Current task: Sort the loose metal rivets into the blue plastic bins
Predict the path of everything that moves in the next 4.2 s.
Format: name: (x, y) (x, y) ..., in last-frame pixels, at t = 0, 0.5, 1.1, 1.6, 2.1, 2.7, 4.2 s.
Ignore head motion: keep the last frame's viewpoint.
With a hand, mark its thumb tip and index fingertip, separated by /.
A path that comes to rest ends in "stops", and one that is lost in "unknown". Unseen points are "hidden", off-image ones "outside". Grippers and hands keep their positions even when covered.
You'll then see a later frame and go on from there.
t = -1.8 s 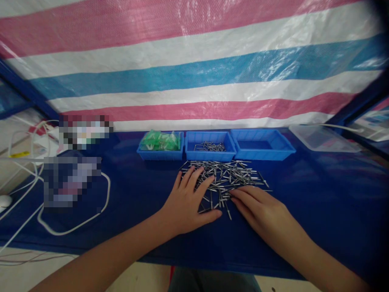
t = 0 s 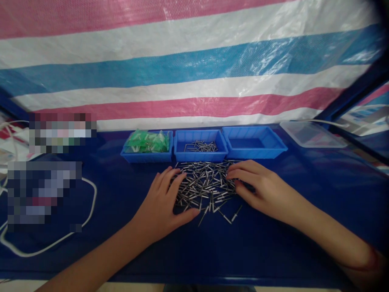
left hand: (196, 211)/(186, 177) (180, 210)/(174, 186) (99, 135)/(88, 134) (101, 137)/(85, 135) (103, 138)/(91, 140) (106, 137)/(96, 137) (107, 135)/(92, 134)
right hand: (237, 183)/(226, 181) (207, 197)/(199, 188) (211, 201)/(198, 189) stops

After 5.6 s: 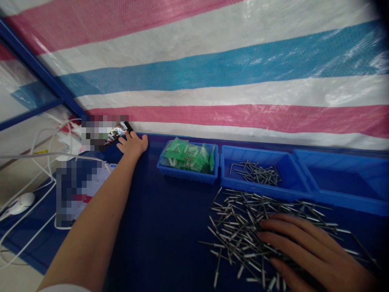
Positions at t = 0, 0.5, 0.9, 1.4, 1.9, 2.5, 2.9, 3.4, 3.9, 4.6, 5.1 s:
silver metal rivet: hidden hidden hidden hidden hidden hidden hidden hidden hidden (282, 210) (286, 230)
left hand: (144, 135)/(132, 134) (145, 135)/(132, 134) (143, 135)/(132, 133) (144, 135)/(132, 134) (144, 135)/(133, 136) (146, 135)/(133, 133) (145, 133)/(134, 130) (189, 162)/(178, 157) (263, 288)/(239, 212) (283, 218)/(277, 219) (280, 226)/(278, 221)

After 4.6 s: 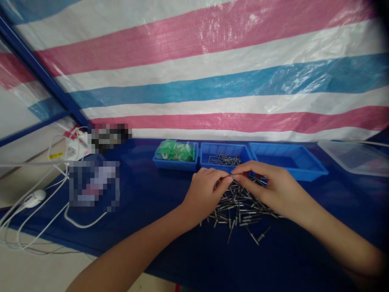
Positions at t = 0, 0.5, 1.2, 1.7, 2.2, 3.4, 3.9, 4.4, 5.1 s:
silver metal rivet: (231, 175) (231, 185) (238, 181) (257, 168) (275, 157) stops
silver metal rivet: hidden hidden hidden hidden hidden (232, 184) (273, 145) hidden hidden
left hand: (232, 180)/(231, 184) (228, 182)/(228, 181) (229, 185)/(230, 187) (225, 198)/(227, 191) (223, 192)/(227, 192) (232, 188)/(231, 186) (227, 186)/(230, 184) (228, 198)/(227, 198) (232, 193)/(232, 192)
right hand: (237, 178)/(233, 177) (231, 189)/(228, 193) (243, 184)/(245, 189) (279, 153)/(278, 146) (250, 177)/(244, 175) (244, 187)/(236, 186) (284, 154)/(279, 158) (266, 165)/(260, 168) (235, 184)/(233, 189)

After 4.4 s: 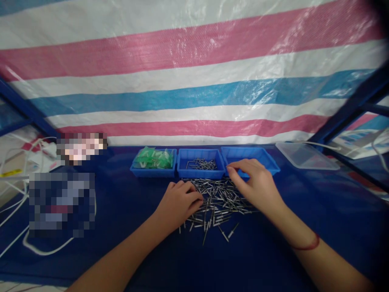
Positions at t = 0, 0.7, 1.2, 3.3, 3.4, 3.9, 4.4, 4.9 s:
left hand: (202, 203)/(202, 202) (204, 197)/(205, 197) (200, 194)/(197, 194) unknown
right hand: (231, 169)/(227, 172) (205, 190)/(205, 194) (206, 194)/(202, 195) (213, 201)/(209, 201) (210, 210)/(208, 204) (211, 208)/(207, 209) (215, 192)/(204, 191) (208, 183)/(205, 184)

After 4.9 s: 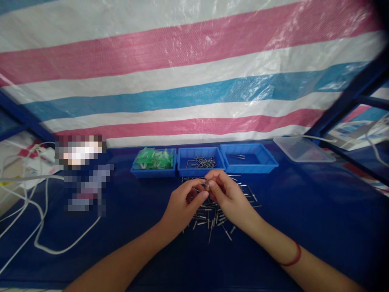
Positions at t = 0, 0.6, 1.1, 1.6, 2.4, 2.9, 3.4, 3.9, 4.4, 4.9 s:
silver metal rivet: (207, 185) (209, 206) (208, 194) (201, 192) hidden hidden hidden hidden hidden hidden
silver metal rivet: hidden hidden hidden hidden hidden (205, 191) (206, 193) (208, 188) (203, 189) (242, 152)
left hand: (206, 194)/(207, 186) (212, 198)/(210, 209) (213, 198)/(211, 201) (205, 196)/(201, 197) (197, 200)/(197, 198) (202, 194)/(202, 196) (209, 194)/(203, 187) (210, 198)/(209, 196) (206, 194)/(203, 190) (209, 202)/(206, 195)
right hand: (210, 182)/(207, 183) (210, 200)/(203, 196) (211, 197)/(209, 196) (214, 193)/(211, 192) (242, 159)/(241, 158) (211, 193)/(207, 191) (210, 200)/(206, 197) (212, 190)/(210, 192) (213, 191)/(209, 192) (241, 159)/(233, 161)

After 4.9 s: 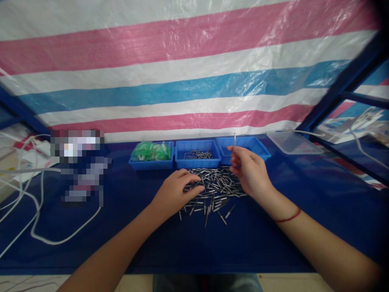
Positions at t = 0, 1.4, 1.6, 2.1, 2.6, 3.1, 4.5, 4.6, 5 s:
left hand: (203, 189)/(201, 183) (201, 183)/(201, 181) (200, 181)/(200, 183) (196, 178)/(198, 177) (198, 181)/(198, 181) (200, 195)/(199, 193) (201, 185)/(201, 184) (201, 185)/(203, 185) (202, 187)/(198, 186)
right hand: (233, 148)/(226, 151) (199, 186)/(200, 193) (199, 186)/(196, 188) (200, 183)/(199, 182) (209, 174)/(210, 178) (231, 151)/(231, 147) (202, 181)/(202, 182) stops

